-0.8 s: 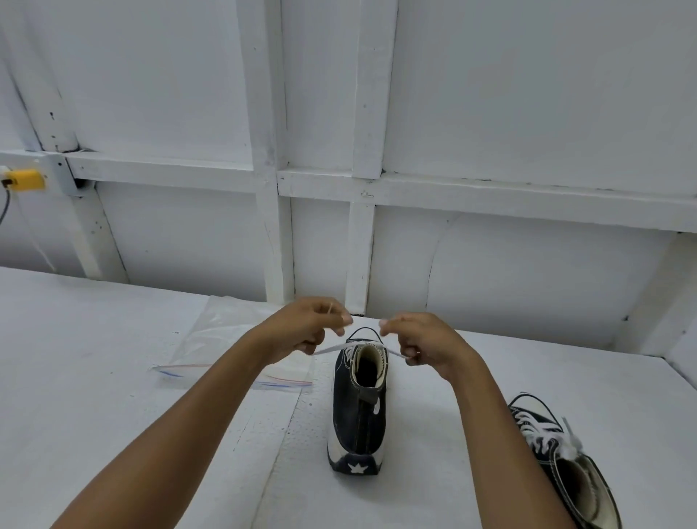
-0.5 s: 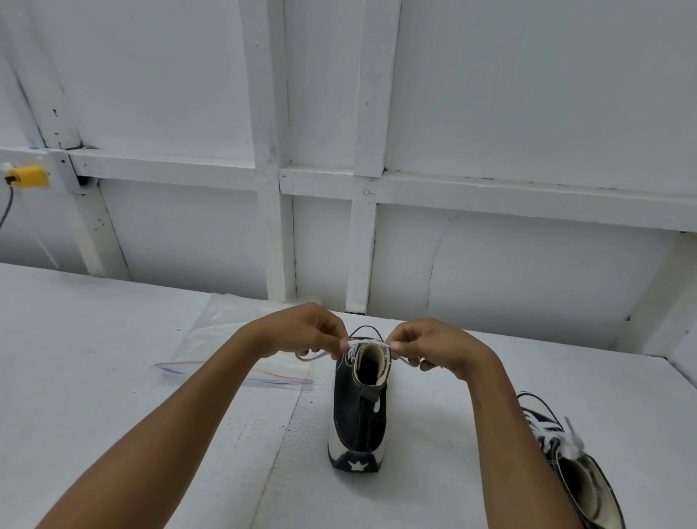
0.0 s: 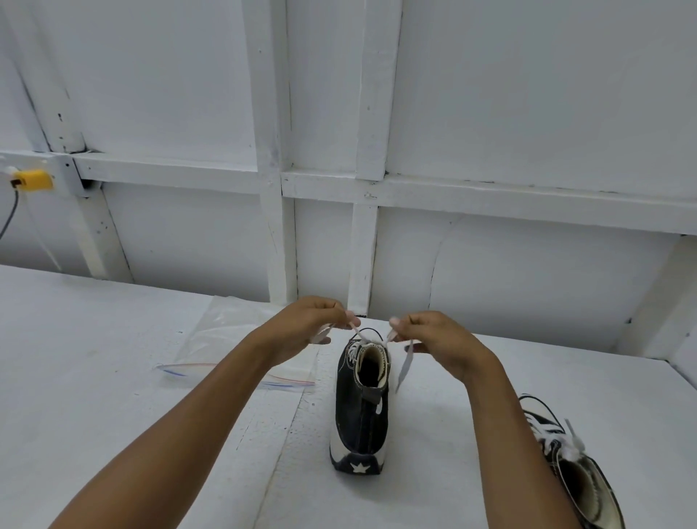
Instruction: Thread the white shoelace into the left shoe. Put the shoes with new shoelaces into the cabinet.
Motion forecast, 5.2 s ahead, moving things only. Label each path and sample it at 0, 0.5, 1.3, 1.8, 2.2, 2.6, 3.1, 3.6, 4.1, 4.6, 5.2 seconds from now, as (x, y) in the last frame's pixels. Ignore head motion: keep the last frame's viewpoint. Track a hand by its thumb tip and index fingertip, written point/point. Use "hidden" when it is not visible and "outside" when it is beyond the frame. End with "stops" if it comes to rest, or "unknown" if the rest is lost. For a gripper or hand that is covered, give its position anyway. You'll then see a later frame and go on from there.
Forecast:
black high-top sneaker: (360, 405) (360, 405) (360, 405) (360, 405) (360, 405) (360, 405) (360, 405) (360, 405) (360, 403) (368, 404) (374, 425)
white shoelace: (368, 338) (369, 331) (371, 326) (371, 331) (367, 339) (376, 333) (368, 337) (355, 345) hidden hidden hidden
left hand: (355, 320)/(353, 330) (363, 315)/(373, 315) (373, 319)/(367, 319) (374, 323)/(376, 327) (376, 335)/(371, 336) (378, 323)/(372, 317) (367, 334)/(357, 332) (361, 327)/(356, 324) (369, 335)/(370, 338) (361, 335)/(364, 325) (411, 368)/(383, 370)
right hand: (387, 320)/(389, 339) (384, 318)/(375, 318) (377, 325)/(380, 319) (363, 329)/(385, 323) (376, 341)/(380, 332) (378, 317)/(377, 328) (379, 331)/(382, 334) (382, 334)/(389, 334) (377, 363)/(375, 353) (389, 336)/(389, 336) (513, 405)/(519, 395)

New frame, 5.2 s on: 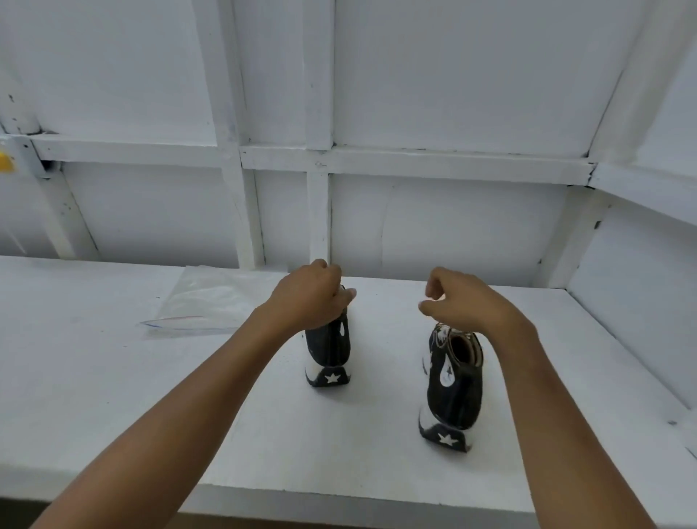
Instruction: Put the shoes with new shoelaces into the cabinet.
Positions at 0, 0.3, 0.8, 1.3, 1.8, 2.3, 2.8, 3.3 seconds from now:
black high-top sneaker: (328, 337) (332, 336) (340, 380) (339, 395) outside outside outside outside
black high-top sneaker: (452, 384) (454, 390) (436, 413) (423, 411) outside outside outside outside
white shoelace: hidden (321, 276) (338, 312) (337, 335) (241, 446) outside outside outside
left hand: (351, 287)/(331, 292) (356, 321)/(331, 302) (344, 355)/(335, 359) (346, 375)/(351, 404) (250, 476)/outside outside outside outside
right hand: (422, 304)/(428, 298) (433, 368)/(461, 359) (438, 385)/(445, 388) (405, 411)/(408, 393) (356, 504)/outside outside outside outside

